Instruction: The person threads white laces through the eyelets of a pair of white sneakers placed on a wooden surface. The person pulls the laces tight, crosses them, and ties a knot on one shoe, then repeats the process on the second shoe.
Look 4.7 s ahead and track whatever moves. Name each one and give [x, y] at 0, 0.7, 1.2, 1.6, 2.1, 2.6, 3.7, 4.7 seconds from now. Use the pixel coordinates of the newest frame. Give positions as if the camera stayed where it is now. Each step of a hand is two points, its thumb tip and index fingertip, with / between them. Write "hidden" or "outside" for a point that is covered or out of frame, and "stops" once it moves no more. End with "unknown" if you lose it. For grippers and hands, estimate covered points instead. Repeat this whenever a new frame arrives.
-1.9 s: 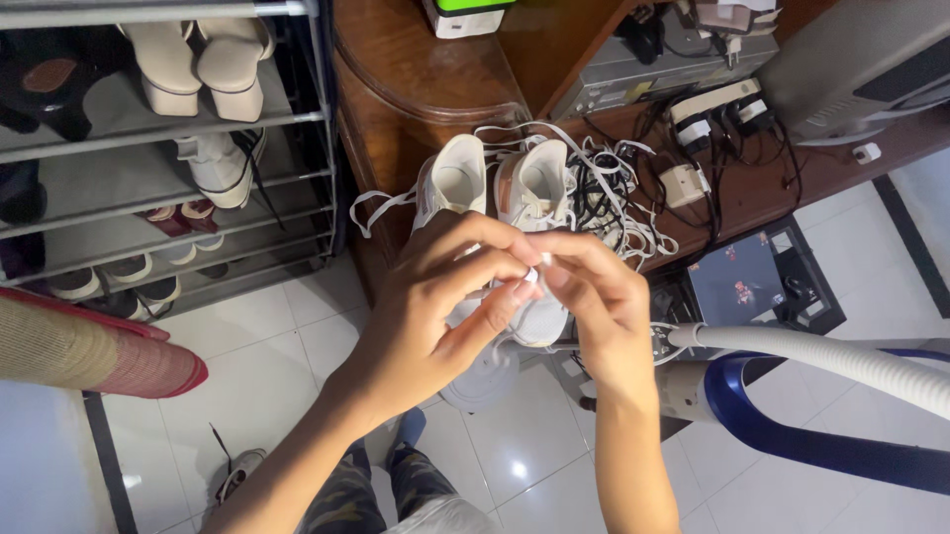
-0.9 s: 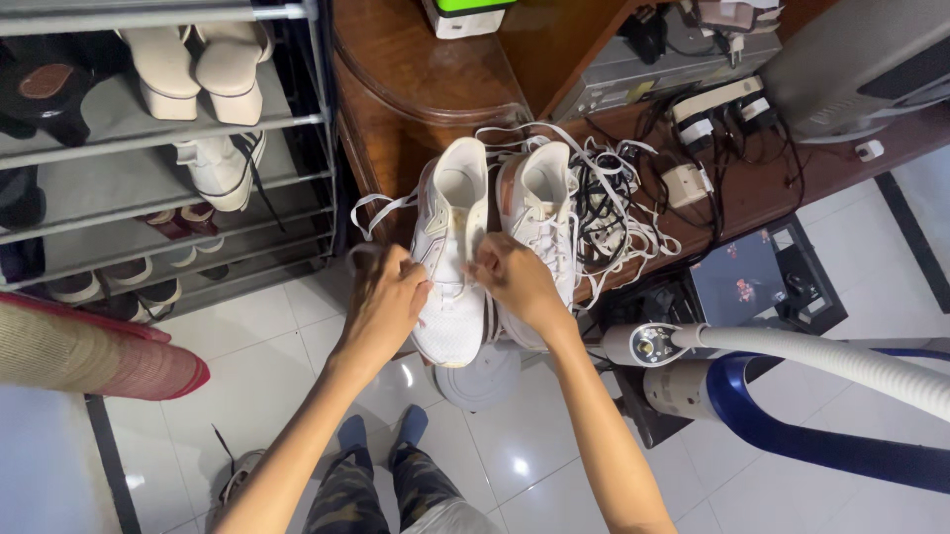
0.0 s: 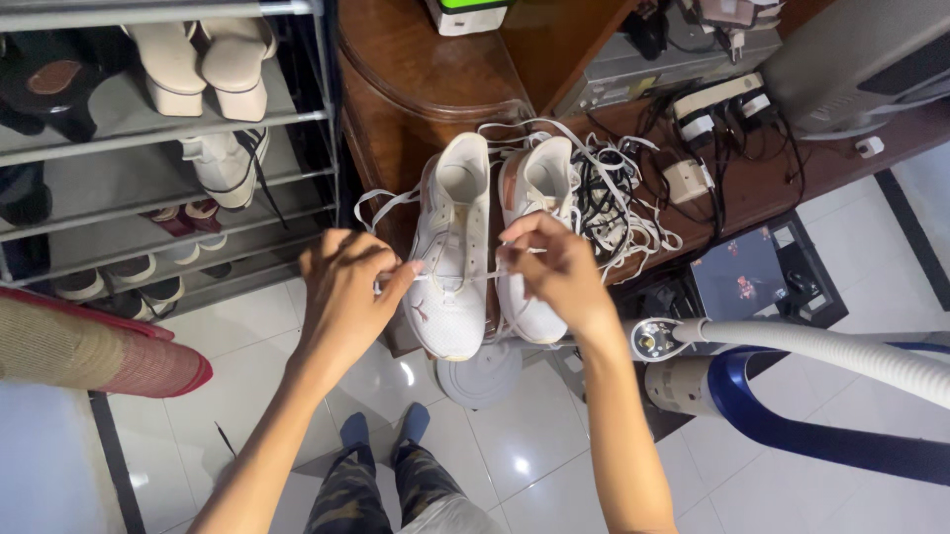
white shoelace: [457, 276] [506, 268] [440, 249] [468, 262] [497, 303] [452, 272] [434, 280] [418, 270]
left hand: [413, 261]/[392, 270] [500, 291]/[504, 274] [334, 193]/[342, 226] [375, 240]/[361, 255] [413, 264]/[389, 223] [440, 261]/[425, 252] [421, 264]/[420, 256] [275, 259]/[298, 257]
right hand: [513, 259]/[508, 245] [558, 285]/[550, 268] [668, 304]/[657, 294] [777, 315]/[774, 301] [876, 324]/[850, 320] [467, 260]/[459, 253] [448, 269]/[448, 259] [501, 258]/[487, 214]

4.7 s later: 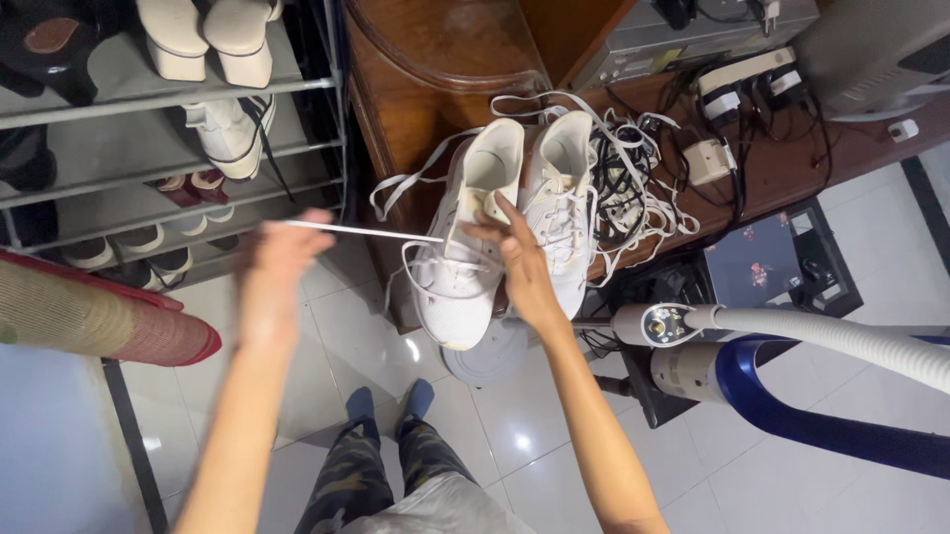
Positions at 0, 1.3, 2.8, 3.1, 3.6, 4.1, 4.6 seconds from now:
white shoelace: [423, 249] [436, 250] [451, 270] [488, 295] [496, 280] [461, 281] [445, 285]
left hand: [273, 232]/[298, 232] [381, 232]/[355, 195] [475, 298]/[473, 301] [483, 301]/[475, 282] [429, 324]/[412, 230] [393, 292]/[389, 321] [458, 322]/[462, 299]
right hand: [511, 240]/[498, 193] [472, 278]/[483, 264] [450, 297]/[449, 269] [526, 264]/[491, 275] [518, 280]/[494, 281] [558, 273]/[546, 256] [482, 341]/[469, 314]

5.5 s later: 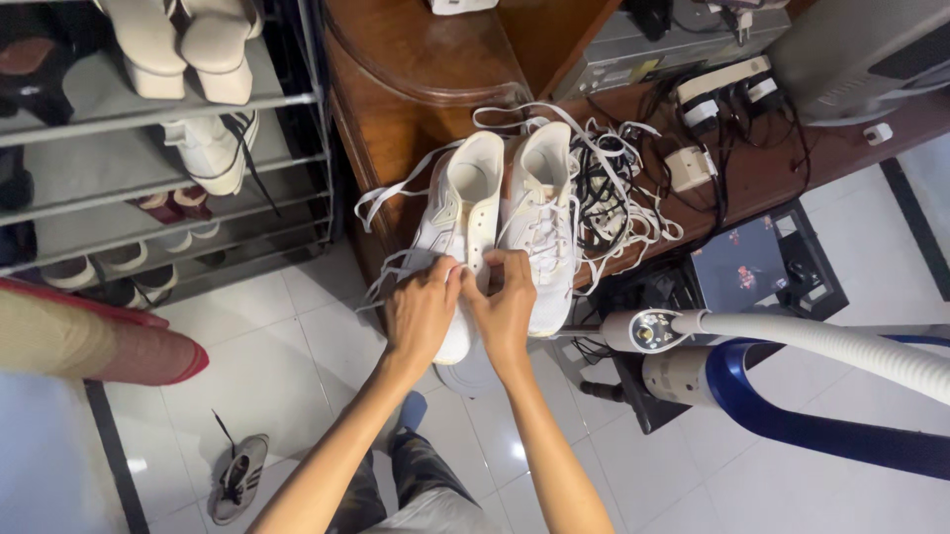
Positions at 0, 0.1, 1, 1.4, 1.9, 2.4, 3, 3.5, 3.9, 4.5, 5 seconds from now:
white shoelace: [441, 264] [445, 261] [445, 268] [452, 262] [480, 268] [487, 264] [532, 261] [493, 263] [481, 271] [470, 269] [483, 268]
left hand: [459, 269]/[453, 267] [459, 268]/[452, 267] [469, 267]/[466, 264] [471, 267]/[474, 259] [470, 280]/[455, 238] [465, 282]/[445, 240] [452, 285]/[433, 242] [464, 279]/[444, 239] [436, 266]/[441, 273] [498, 289]/[494, 254] [482, 275]/[477, 266]
right hand: [469, 271]/[487, 258] [474, 269]/[488, 257] [488, 271]/[487, 259] [492, 275]/[491, 263] [550, 262]/[540, 259] [585, 252]/[592, 241] [800, 251]/[774, 251] [603, 243]/[589, 244] [586, 285]/[581, 290] [559, 279]/[541, 269] [524, 290]/[526, 276]

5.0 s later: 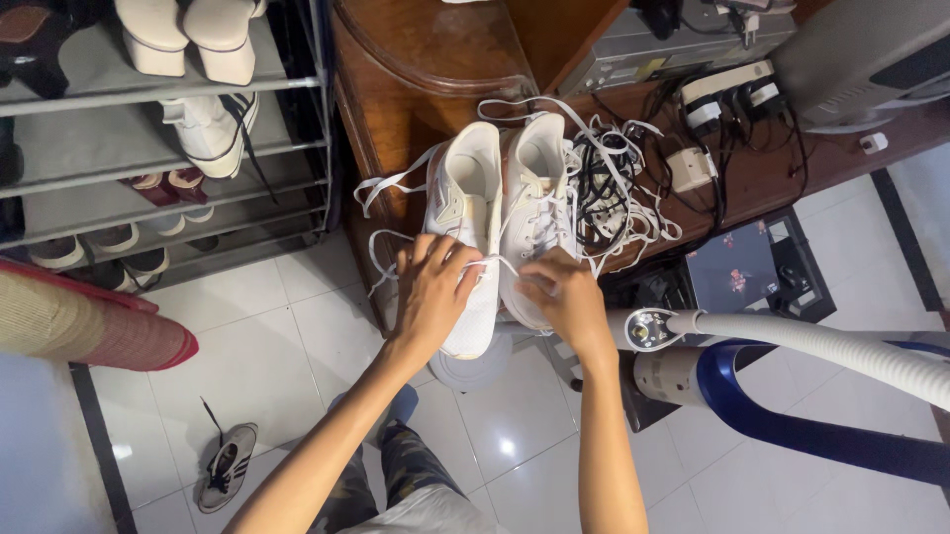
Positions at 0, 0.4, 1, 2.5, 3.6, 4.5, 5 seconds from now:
white shoelace: [482, 263] [495, 251] [504, 259] [468, 254] [460, 246] [432, 252] [405, 244]
left hand: [482, 269]/[478, 260] [462, 280]/[440, 229] [539, 371]/[546, 341] [462, 259]/[442, 240] [453, 263]/[442, 245] [369, 231]/[374, 234] [284, 218]/[284, 229]
right hand: [522, 286]/[525, 272] [643, 250]/[634, 248] [802, 256]/[795, 257] [482, 253]/[476, 246] [465, 260]/[466, 246] [472, 311]/[480, 284] [464, 350]/[448, 322]

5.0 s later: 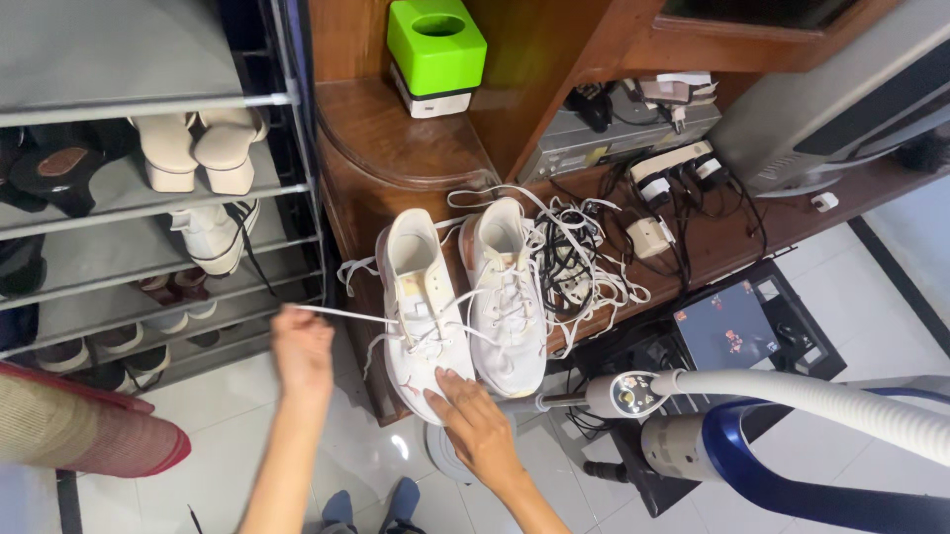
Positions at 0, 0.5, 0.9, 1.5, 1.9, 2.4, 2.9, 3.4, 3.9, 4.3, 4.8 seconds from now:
white shoelace: [398, 326] [429, 328] [424, 328] [410, 330] [397, 324] [407, 333] [412, 349] [437, 356] [427, 368] [425, 380] [424, 367]
left hand: [289, 310]/[289, 320] [405, 328]/[400, 308] [399, 315]/[393, 316] [396, 321]/[387, 297] [358, 304]/[345, 300] [390, 351]/[382, 353] [406, 344]/[419, 344] [435, 357]/[426, 315] [412, 374]/[396, 375] [410, 353]/[386, 324] [450, 398]/[444, 408]
right hand: [450, 420]/[431, 391] [440, 429]/[426, 393] [416, 403]/[430, 356] [412, 393]/[427, 354] [410, 393]/[426, 354] [417, 388]/[429, 352] [418, 406]/[408, 415] [483, 378]/[477, 395] [471, 416]/[474, 416] [459, 423]/[461, 416] [472, 411]/[470, 403]

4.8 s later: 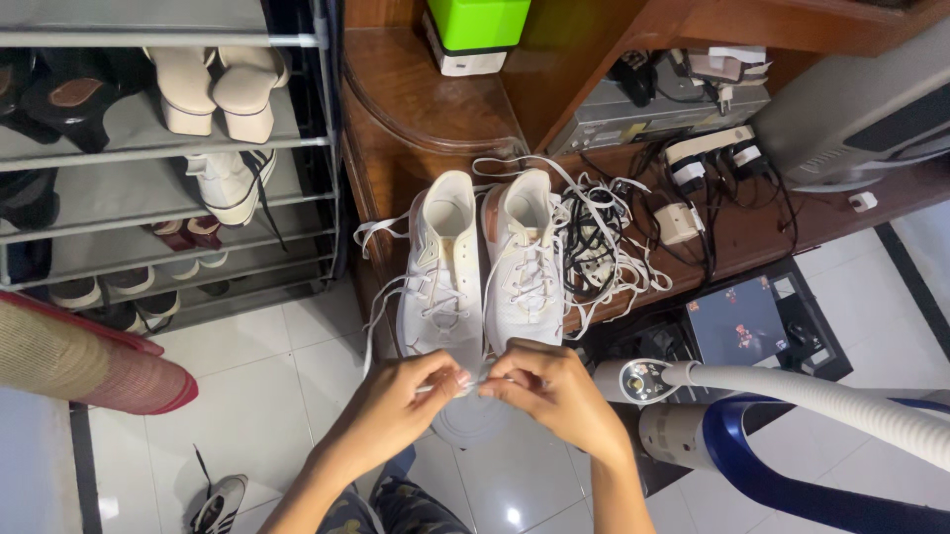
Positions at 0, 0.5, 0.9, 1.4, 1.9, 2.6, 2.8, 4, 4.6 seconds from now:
white shoelace: [442, 341] [440, 341] [431, 298] [432, 291] [436, 286] [454, 287] [483, 281] [479, 281] [451, 287]
left hand: [470, 376]/[461, 384] [451, 361]/[448, 370] [445, 293]/[443, 286] [454, 292]/[449, 287] [453, 290]/[454, 280] [454, 293]/[438, 254] [444, 294]/[423, 251] [447, 288]/[439, 249] [452, 255]/[448, 237]
right hand: [489, 389]/[488, 381] [483, 355]/[481, 348] [459, 291]/[474, 278] [469, 289]/[477, 274] [471, 292]/[473, 273] [510, 282]/[502, 283] [617, 273]/[613, 279] [618, 257]/[605, 233] [477, 270]/[472, 255]

